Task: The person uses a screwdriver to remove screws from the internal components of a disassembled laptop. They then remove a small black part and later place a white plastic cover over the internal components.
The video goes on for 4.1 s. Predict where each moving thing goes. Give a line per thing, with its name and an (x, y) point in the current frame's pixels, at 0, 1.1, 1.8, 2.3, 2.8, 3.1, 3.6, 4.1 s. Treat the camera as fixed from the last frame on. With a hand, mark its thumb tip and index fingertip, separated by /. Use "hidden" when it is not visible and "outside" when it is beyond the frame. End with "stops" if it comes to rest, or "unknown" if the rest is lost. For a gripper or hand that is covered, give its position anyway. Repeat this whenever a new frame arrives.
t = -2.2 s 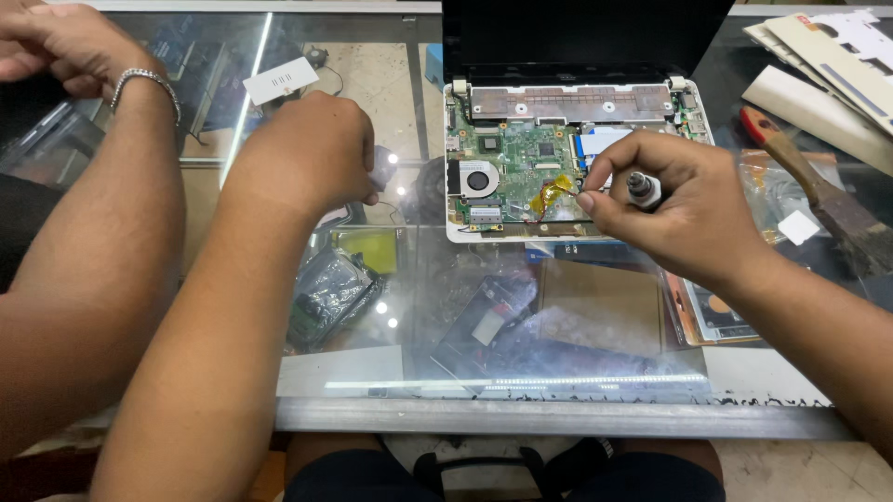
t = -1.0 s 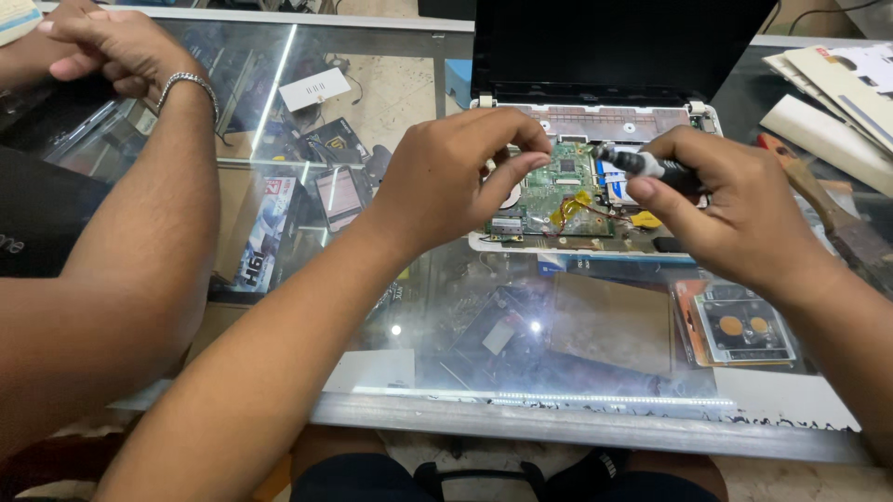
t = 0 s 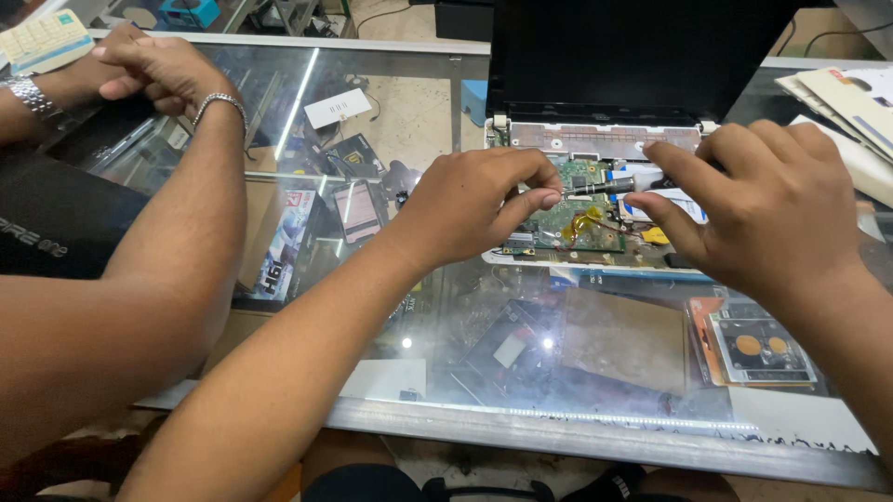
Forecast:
black and white precision screwdriver: (642, 179) (639, 191) (672, 179) (616, 166) (537, 171) (529, 172) (525, 176) (532, 181)
left hand: (551, 197)/(550, 194) (535, 202)/(535, 204) (549, 224)/(552, 222) (542, 208)/(563, 198) (531, 235)/(513, 218) (528, 234)/(500, 218) (522, 236)/(513, 220) (527, 241)/(509, 225)
right hand: (630, 198)/(658, 153) (662, 198)/(664, 167) (668, 172)/(737, 126) (597, 160)/(642, 88) (524, 174)/(563, 115) (518, 178)/(554, 122) (508, 198)/(543, 128) (518, 216)/(556, 138)

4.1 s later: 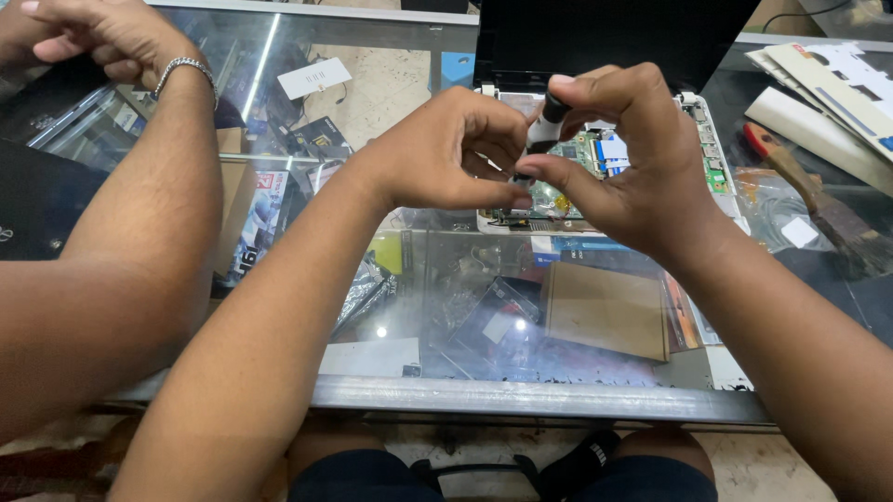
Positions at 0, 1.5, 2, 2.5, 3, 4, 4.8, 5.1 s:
black and white precision screwdriver: (540, 138) (526, 150) (528, 146) (542, 140) (548, 149) (543, 138) (537, 129) (529, 131)
left hand: (534, 202)/(516, 185) (467, 60)/(507, 123) (485, 261)/(455, 241) (487, 202)/(475, 232) (488, 215)/(480, 232) (488, 209)/(478, 200) stops
right hand: (524, 176)/(567, 91) (505, 174)/(553, 101) (528, 159)/(548, 100) (541, 146)/(568, 80) (527, 165)/(598, 90) (542, 141)/(576, 77) (524, 151)/(562, 77) (519, 147)/(557, 81)

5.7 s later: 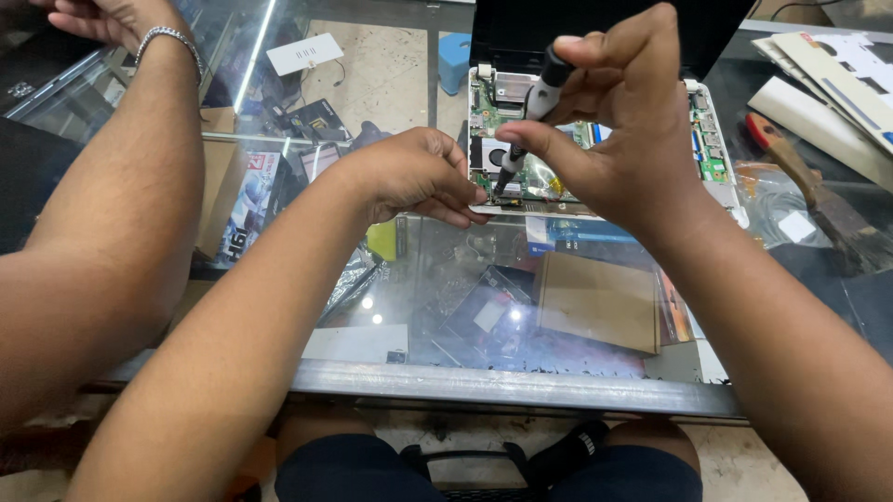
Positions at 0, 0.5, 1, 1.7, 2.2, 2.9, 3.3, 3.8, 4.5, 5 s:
black and white precision screwdriver: (530, 119) (525, 118) (529, 113) (533, 116) (530, 119) (531, 113) (543, 115) (545, 111) (564, 133) (630, 205)
small black part: hidden hidden hidden hidden hidden (380, 145) (392, 143) (431, 146) (456, 167) (457, 171)
left hand: (481, 200)/(467, 183) (483, 197)/(464, 180) (482, 196)/(467, 182) (485, 202)/(460, 178) (487, 186)/(451, 195) (368, 159)/(383, 137) (371, 144)/(380, 143) (420, 154)/(423, 141) (447, 185)/(459, 156) (451, 191)/(459, 161)
right hand: (501, 142)/(577, 54) (530, 132)/(561, 68) (506, 144)/(569, 48) (523, 111)/(564, 71) (561, 160)/(501, 99) (559, 170)/(492, 98) (518, 164)/(540, 92) (580, 146)/(528, 111) (590, 149)/(555, 118) (647, 230)/(652, 188)

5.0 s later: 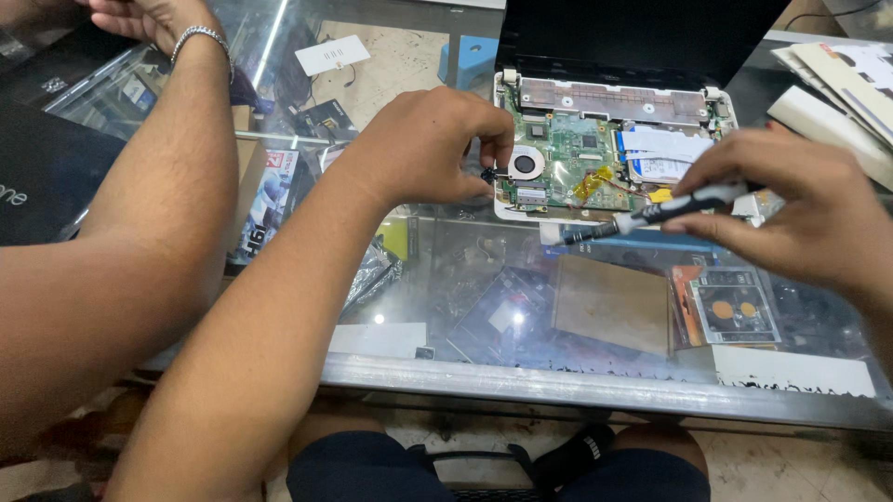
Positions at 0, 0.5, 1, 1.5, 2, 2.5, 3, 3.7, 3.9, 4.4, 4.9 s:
black and white precision screwdriver: (661, 212) (616, 277) stops
small black part: (490, 174) (494, 175) (500, 164) (502, 147) (499, 135) (522, 134) (582, 176) (593, 177) (597, 177) stops
left hand: (483, 194)/(493, 165) (483, 198)/(502, 158) (488, 179)/(521, 112) (491, 158)/(512, 107) (490, 146)/(512, 110) (529, 151)/(527, 115) (577, 178)/(596, 146) (602, 180)/(606, 150) (607, 178)/(608, 152) (611, 175)/(605, 160) (603, 174)/(603, 162)
right hand: (677, 237)/(684, 196) (596, 237)/(590, 226) (527, 203)/(522, 204) (534, 208)/(532, 207) (531, 197)/(541, 209) (559, 170)/(562, 167) (592, 189)/(606, 183) (591, 206)/(615, 165) (602, 200)/(615, 164) (611, 190)/(614, 170) (614, 182)/(606, 171)

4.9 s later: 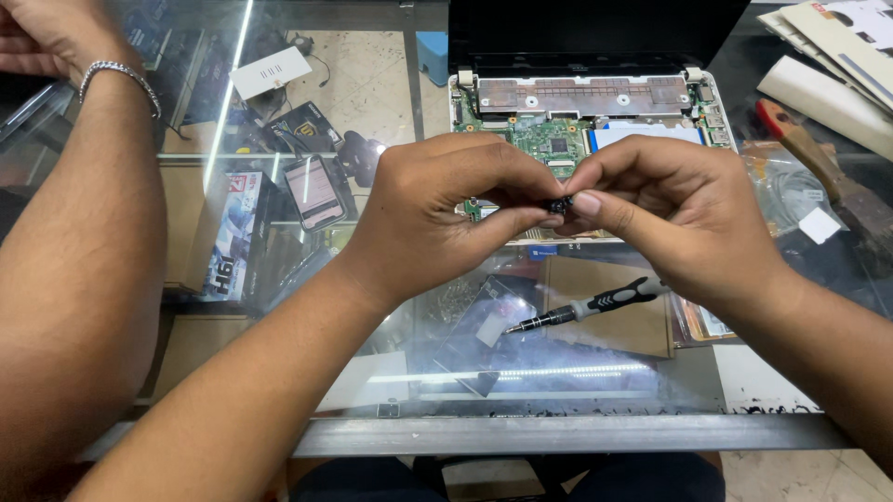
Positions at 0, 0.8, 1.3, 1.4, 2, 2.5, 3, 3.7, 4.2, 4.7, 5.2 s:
small black part: (561, 205) (558, 202) (556, 190) (555, 191) (560, 192) (560, 183) (564, 195) (556, 198) (552, 211) (549, 219) (545, 204)
left hand: (558, 206)/(553, 195) (569, 233)/(542, 197) (569, 213)/(540, 184) (570, 216)/(540, 179) (567, 207)/(546, 187) (558, 196)/(551, 175) (569, 211)/(563, 187) (565, 214)/(556, 187) (559, 220)/(556, 199) (553, 227)/(537, 217) (546, 214)/(539, 198)
right hand: (576, 206)/(567, 192) (572, 214)/(563, 190) (574, 206)/(559, 189) (572, 206)/(559, 196) (577, 199)/(552, 190) (572, 196)/(552, 182) (582, 190)/(569, 185) (586, 189)/(589, 186) (565, 203)/(572, 206) (569, 215)/(568, 214) (556, 210)/(562, 191)

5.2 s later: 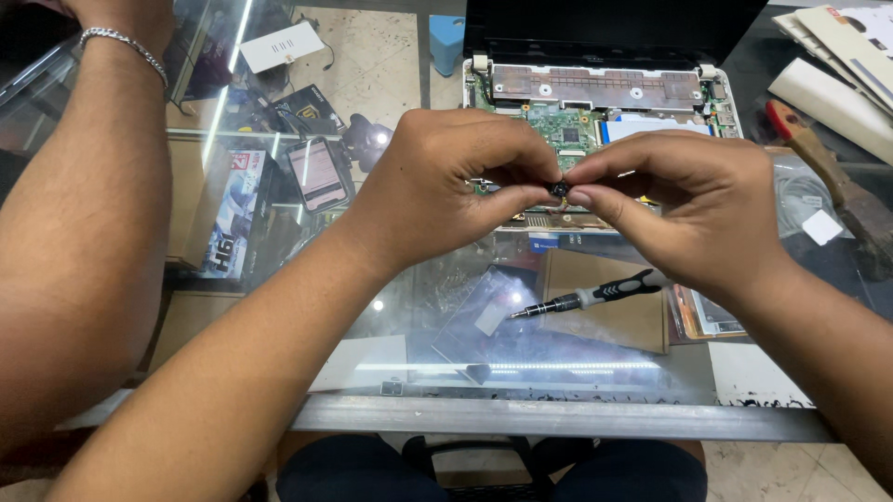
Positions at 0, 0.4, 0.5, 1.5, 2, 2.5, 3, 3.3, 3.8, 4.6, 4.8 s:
small black part: (560, 188) (561, 195) (561, 193) (568, 197) (562, 189) (565, 216) (561, 196) (407, 176) hidden hidden hidden
left hand: (561, 198)/(555, 181) (561, 198)/(554, 187) (563, 198)/(556, 184) (572, 205)/(565, 187) (561, 195)/(557, 180) (563, 224)/(563, 210) (554, 205)/(549, 194) (378, 178)/(399, 181) (454, 195)/(462, 196) (451, 200)/(455, 203) (451, 200)/(458, 204)
right hand: (569, 195)/(576, 176) (567, 205)/(575, 183) (567, 201)/(574, 181) (579, 196)/(577, 188) (570, 204)/(571, 179) (578, 217)/(580, 214) (586, 177)/(590, 174) (598, 205)/(597, 203) (549, 218)/(545, 217) (502, 222)/(490, 212) (523, 220)/(493, 214)

